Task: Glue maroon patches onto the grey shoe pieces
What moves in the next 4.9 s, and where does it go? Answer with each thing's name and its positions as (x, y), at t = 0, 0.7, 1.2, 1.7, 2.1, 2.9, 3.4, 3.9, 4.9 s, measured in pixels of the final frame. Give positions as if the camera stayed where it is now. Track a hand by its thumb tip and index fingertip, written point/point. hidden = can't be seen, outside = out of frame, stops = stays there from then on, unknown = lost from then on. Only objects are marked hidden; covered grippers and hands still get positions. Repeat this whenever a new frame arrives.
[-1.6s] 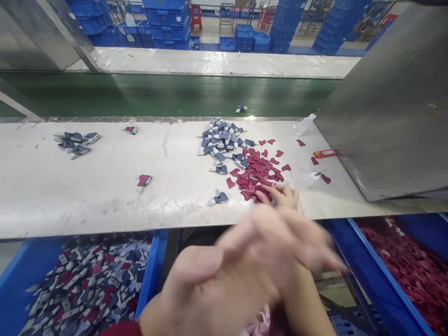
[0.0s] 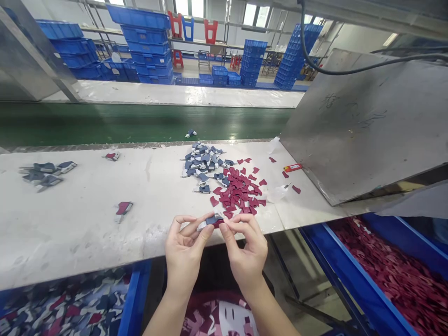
grey shoe piece: (211, 221) (212, 223) (210, 221) (202, 218) (191, 211) (210, 190) (223, 185) (222, 206) (216, 214)
maroon patch: (218, 224) hidden hidden hidden (199, 215) (218, 193) (227, 190) (224, 210) (217, 214)
grey shoe piece: (191, 134) (191, 134) (191, 134) (191, 134) (191, 134) (131, 131) (187, 174) (198, 202) (198, 202)
left hand: (213, 224)/(195, 223) (215, 229)/(196, 228) (213, 228)/(189, 230) (204, 221)/(181, 223) (190, 214)/(176, 216) (136, 133)/(133, 132) (184, 176)/(189, 172) (217, 222)/(216, 199) (213, 221)/(214, 215)
right hand: (224, 224)/(223, 224) (224, 224)/(215, 215) (222, 223)/(212, 215) (213, 215)/(206, 213) (196, 212)/(195, 207) (215, 189)/(214, 183) (231, 184)/(227, 185) (229, 203)/(226, 201) (216, 218)/(213, 204)

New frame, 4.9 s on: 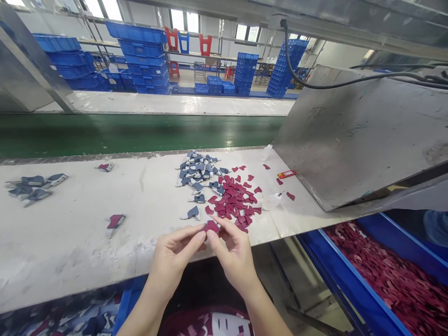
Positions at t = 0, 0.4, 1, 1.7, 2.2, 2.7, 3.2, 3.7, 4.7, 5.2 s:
grey shoe piece: (210, 227) (182, 223) (123, 230) stops
maroon patch: (211, 227) (183, 222) (123, 228) stops
grey shoe piece: (193, 213) (193, 213) (193, 213) (199, 227) (198, 231) stops
clear plastic glue bottle: (272, 201) (272, 201) (272, 201) (258, 227) (234, 233) (226, 229) (226, 228) (230, 230) (223, 229) (220, 229)
left hand: (207, 235)/(208, 228) (176, 229)/(177, 224) (173, 231)/(170, 219) (197, 231)/(196, 227) (199, 235)/(197, 229) stops
right hand: (209, 232)/(207, 216) (244, 216)/(241, 203) (257, 213)/(261, 202) (241, 228)/(241, 214) (225, 229)/(227, 224) (217, 226)/(219, 223) (218, 226)/(219, 223) (224, 226)/(223, 225) (217, 226)/(217, 225) (215, 226)/(215, 225)

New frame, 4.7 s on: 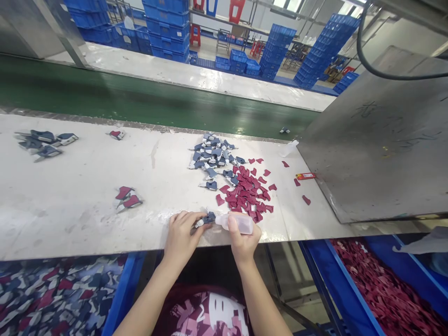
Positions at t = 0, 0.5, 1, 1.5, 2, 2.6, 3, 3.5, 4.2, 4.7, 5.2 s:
grey shoe piece: (207, 219) (207, 219) (208, 219) (208, 217) (211, 216) (221, 224) (221, 225) (224, 228) (218, 231) (213, 226) (213, 222)
clear plastic glue bottle: (237, 223) (235, 222) (247, 225) (291, 207) stops
maroon patch: hidden hidden hidden (252, 226) (255, 227) (222, 228) (223, 230) (227, 234) (222, 237) (215, 230) (215, 225)
left hand: (207, 223)/(206, 218) (207, 224)/(206, 217) (208, 223)/(206, 218) (210, 222)/(206, 216) (207, 221)/(205, 210) (210, 233)/(214, 219) (215, 232)/(213, 220) (218, 233)/(217, 218) (210, 235)/(216, 230) (212, 228)/(214, 225) (207, 226)/(208, 227)
right hand: (229, 218)/(228, 215) (227, 217)/(226, 215) (244, 219)/(240, 217) (286, 207)/(304, 209) (250, 226)/(253, 229) (225, 228)/(225, 225) (227, 232)/(223, 228) (231, 229)/(224, 222) (222, 231)/(220, 225) (220, 226)/(215, 225) (211, 227)/(209, 214)

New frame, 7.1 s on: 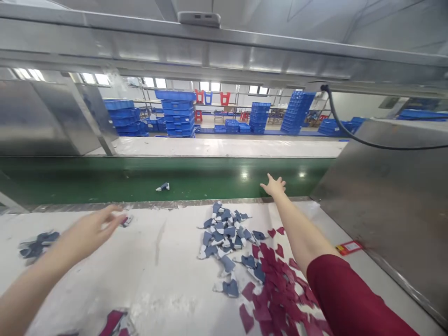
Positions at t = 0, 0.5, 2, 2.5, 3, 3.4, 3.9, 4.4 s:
grey shoe piece: (163, 188) (161, 187) outside outside outside stops
left hand: (125, 219)/(122, 217) (163, 190)/(161, 187) outside/(212, 328) outside stops
right hand: (263, 183)/(268, 179) (230, 198)/(228, 194) unknown

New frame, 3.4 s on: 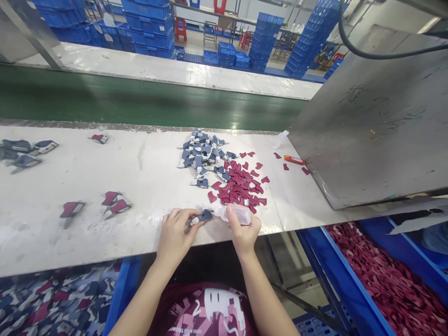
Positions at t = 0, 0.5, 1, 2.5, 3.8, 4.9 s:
clear plastic glue bottle: (235, 215) (238, 216) (240, 219) (227, 214) (230, 215) (285, 203)
left hand: (201, 221)/(199, 216) (202, 221)/(199, 217) (202, 221)/(199, 217) (201, 221)/(199, 217) (201, 221)/(200, 216) (215, 197)/(216, 201)
right hand: (227, 210)/(227, 207) (232, 210)/(231, 208) (236, 211)/(232, 212) (222, 208)/(220, 208) (227, 209)/(225, 210) (273, 213)/(303, 214)

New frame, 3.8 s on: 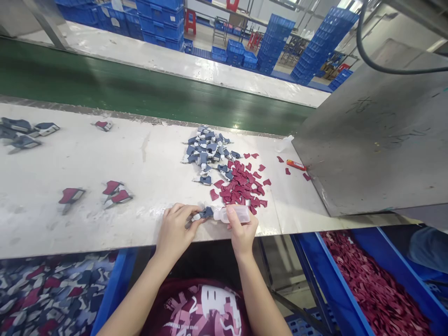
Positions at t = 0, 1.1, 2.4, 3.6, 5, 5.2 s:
clear plastic glue bottle: (234, 214) (290, 206) stops
grey shoe piece: (204, 214) (203, 214) (216, 215) (218, 224) (217, 228) (218, 230)
maroon patch: (214, 194) (216, 194) (215, 220) (222, 231) (221, 234) hidden
left hand: (202, 218)/(201, 213) (218, 195)/(219, 199) (211, 226)/(210, 215) (216, 234)/(214, 222) (219, 237)/(214, 223) (218, 238)/(212, 224)
right hand: (230, 208)/(227, 208) (275, 215)/(305, 218) (224, 220)/(223, 218) (228, 226)/(220, 214) (229, 232)/(223, 220) (226, 235)/(222, 220)

